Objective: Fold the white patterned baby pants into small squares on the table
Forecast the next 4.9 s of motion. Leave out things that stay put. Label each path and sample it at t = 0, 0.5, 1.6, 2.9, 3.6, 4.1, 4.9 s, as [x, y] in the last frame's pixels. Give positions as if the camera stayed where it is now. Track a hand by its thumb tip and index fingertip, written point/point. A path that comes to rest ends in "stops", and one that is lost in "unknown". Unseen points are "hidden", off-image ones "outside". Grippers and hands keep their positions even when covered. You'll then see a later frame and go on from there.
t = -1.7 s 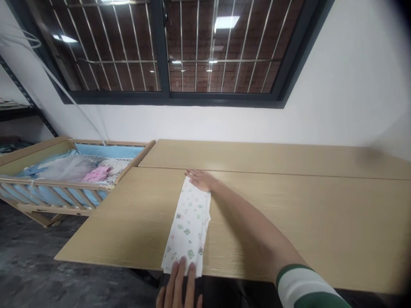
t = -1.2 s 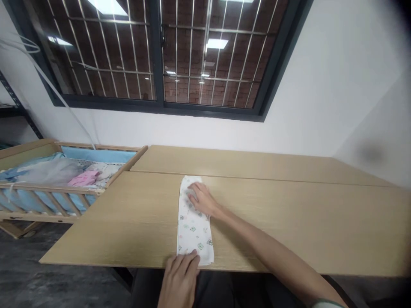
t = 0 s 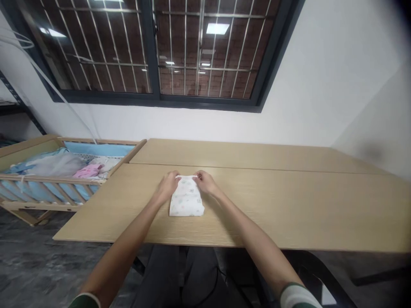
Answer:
white patterned baby pants: [186, 197] [184, 194] [184, 196] [185, 205] [190, 206] [190, 199] [184, 193]
left hand: [180, 176]/[181, 176] [195, 219]/[187, 201] [176, 220]/[181, 213] [203, 217]/[192, 199] [186, 217]/[186, 203] [183, 203]/[185, 200] [195, 211]/[189, 200]
right hand: [195, 177]/[194, 177] [183, 196]/[179, 181] [192, 204]/[189, 195] [190, 210]/[186, 193] [197, 220]/[193, 195] [203, 209]/[194, 199] [182, 195]/[176, 184]

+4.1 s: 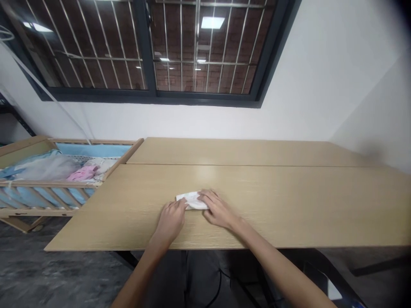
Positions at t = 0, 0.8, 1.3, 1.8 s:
white patterned baby pants: [193, 200] [186, 194] [189, 197] [191, 196]
left hand: [185, 205]/[187, 202] [198, 213]/[191, 201] [205, 221]/[196, 204] [181, 199]/[174, 199]
right hand: [206, 211]/[196, 201] [184, 197]/[177, 185] [189, 189]/[184, 182] [196, 189]/[197, 183]

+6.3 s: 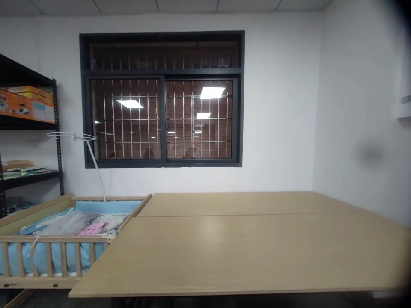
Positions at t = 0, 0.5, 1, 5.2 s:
white patterned baby pants: hidden [122, 284] [181, 230] [192, 250]

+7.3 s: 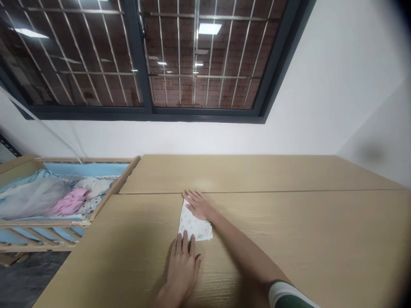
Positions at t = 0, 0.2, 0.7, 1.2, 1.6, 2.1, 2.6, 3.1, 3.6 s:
white patterned baby pants: [195, 221] [194, 219] [194, 211] [192, 203] [191, 201] [197, 207] [197, 205] [198, 207] [195, 221]
left hand: [193, 250]/[193, 234] [183, 241]/[188, 237] [184, 211]/[183, 208] [189, 200]/[185, 193] [198, 209]/[194, 195] [198, 212]/[192, 197] [194, 222]/[199, 207] [189, 209]/[192, 208] [190, 221]/[184, 213]
right hand: [186, 205]/[183, 194] [192, 203]/[189, 197] [201, 214]/[199, 209] [200, 202]/[201, 191] [193, 209]/[192, 195] [202, 220]/[200, 199] [206, 221]/[201, 203] [206, 214]/[203, 202] [196, 208]/[199, 200]

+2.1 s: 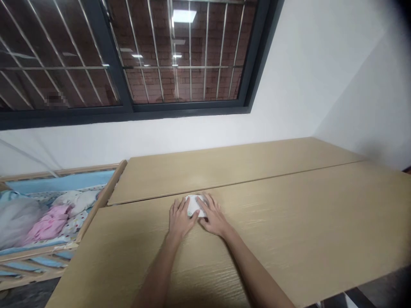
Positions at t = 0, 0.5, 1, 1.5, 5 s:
white patterned baby pants: [195, 205] [195, 203] [196, 206] [195, 220] hidden
left hand: [196, 210]/[189, 196] [194, 221]/[197, 205] [187, 209]/[190, 207] [190, 221]/[183, 214] unknown
right hand: [202, 217]/[198, 197] [205, 218]/[198, 201] [205, 212]/[200, 199] [194, 206]/[196, 197] unknown

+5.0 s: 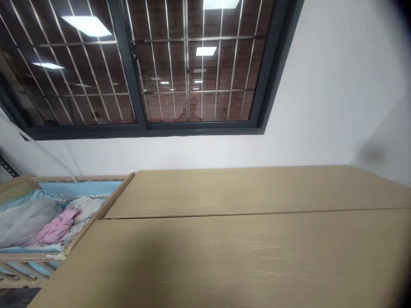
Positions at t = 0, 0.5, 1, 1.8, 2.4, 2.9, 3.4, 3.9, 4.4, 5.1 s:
white patterned baby pants: hidden hidden [162, 257] [192, 256] [184, 254] [161, 274] [158, 267] [161, 271] [158, 287] [159, 299]

